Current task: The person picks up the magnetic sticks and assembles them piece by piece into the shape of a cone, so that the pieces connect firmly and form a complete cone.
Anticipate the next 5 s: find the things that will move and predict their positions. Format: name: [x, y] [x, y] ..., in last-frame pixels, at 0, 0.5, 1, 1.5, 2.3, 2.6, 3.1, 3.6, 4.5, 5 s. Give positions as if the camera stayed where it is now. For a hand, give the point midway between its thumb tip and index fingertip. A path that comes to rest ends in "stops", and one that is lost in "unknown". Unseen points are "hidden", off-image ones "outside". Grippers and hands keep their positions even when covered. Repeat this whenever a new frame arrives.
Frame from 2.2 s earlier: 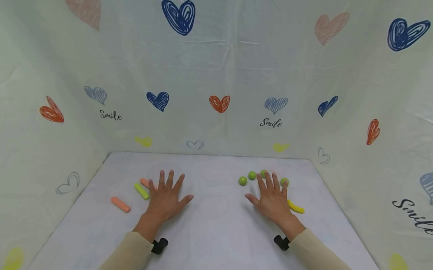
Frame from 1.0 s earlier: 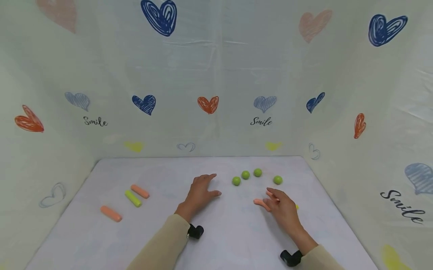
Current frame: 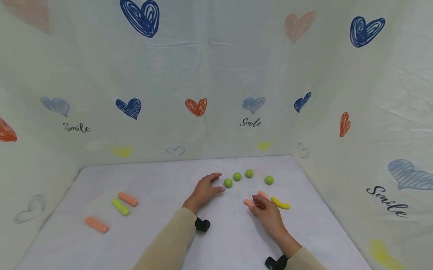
green magnetic ball: [228, 183] [228, 182] [218, 189] [202, 197] [201, 201] stops
pink curved magnetic stick: [250, 204] [250, 204] [248, 206] [248, 206] [225, 199] [214, 197] [211, 200] [209, 203] [199, 211] [190, 208]
left hand: [221, 183] [228, 185] [219, 191] [202, 200] [200, 204] [199, 203] [199, 204] [197, 204] [195, 205] [194, 210]
right hand: [250, 204] [248, 205] [247, 207] [247, 209] [223, 202] [210, 199] [209, 204] [207, 207] [197, 220] [217, 213]

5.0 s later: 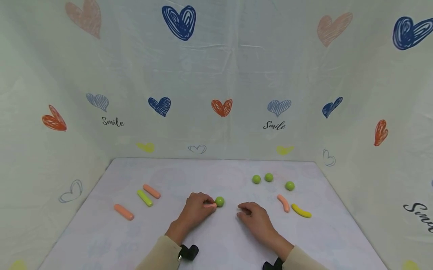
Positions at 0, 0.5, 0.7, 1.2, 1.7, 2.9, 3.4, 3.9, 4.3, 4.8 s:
pink curved magnetic stick: [284, 202] [284, 202] [283, 201] [272, 198] [271, 198] [260, 197] [240, 199] [232, 196] stops
right hand: [236, 213] [276, 200] [280, 200] [271, 200] [269, 198] [257, 197] [236, 199] [228, 198] stops

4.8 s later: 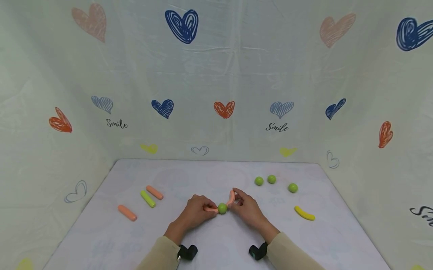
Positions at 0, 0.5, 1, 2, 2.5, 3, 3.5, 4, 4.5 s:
pink curved magnetic stick: [212, 210] [218, 214] [219, 216] [224, 222] [227, 224] [225, 224] [222, 226] [225, 222] [216, 215]
pink curved magnetic stick: [231, 199] [231, 198] [230, 196] [224, 197] [222, 198] [224, 198] [226, 200] [228, 200] [238, 204]
left hand: [216, 213] [221, 217] [221, 218] [220, 219] [215, 211] [215, 212] [216, 214] [221, 225] [214, 215]
right hand: [229, 198] [229, 200] [224, 209] [226, 209] [227, 210] [227, 210] [226, 213] [226, 214] [229, 217]

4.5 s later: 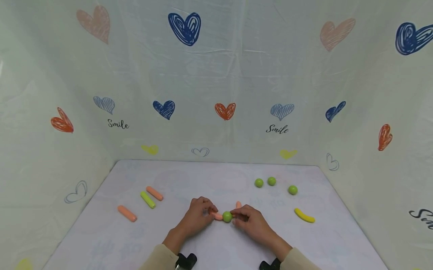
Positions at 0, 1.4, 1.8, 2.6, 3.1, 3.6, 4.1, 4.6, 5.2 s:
pink curved magnetic stick: [238, 205] [239, 212] [239, 212] [239, 213] [239, 214] stops
green magnetic ball: [259, 183] [259, 183] [259, 183] [249, 192] [244, 201] [245, 203] stops
left hand: [214, 217] [226, 219] stops
right hand: [229, 219] [261, 184] [260, 183] [249, 193] [242, 202] [243, 204] stops

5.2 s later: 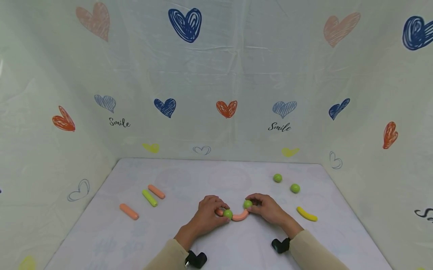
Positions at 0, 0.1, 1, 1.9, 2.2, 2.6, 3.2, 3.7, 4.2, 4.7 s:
green magnetic ball: [228, 214] [228, 214] [227, 213] [227, 212] [227, 212] [226, 210] [226, 208] stops
pink curved magnetic stick: [220, 212] [219, 212] [219, 211] hidden hidden hidden [224, 194] stops
right hand: [244, 206] [244, 207] [245, 207] [245, 209] [245, 209] [245, 208] [245, 211] [246, 214] [271, 204] [309, 211]

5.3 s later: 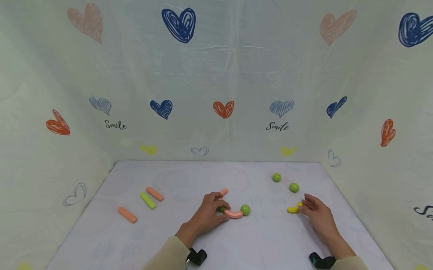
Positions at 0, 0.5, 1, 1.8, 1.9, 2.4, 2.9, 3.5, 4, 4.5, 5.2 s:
yellow curved magnetic stick: [296, 208] [295, 207] [293, 206] [292, 204] [289, 202] [262, 199] [254, 200] [250, 201] [247, 202] stops
right hand: [303, 202] [293, 206] [290, 207] [289, 204] [286, 203] [259, 202] [252, 202] [250, 204] [248, 206] [249, 207] [254, 199]

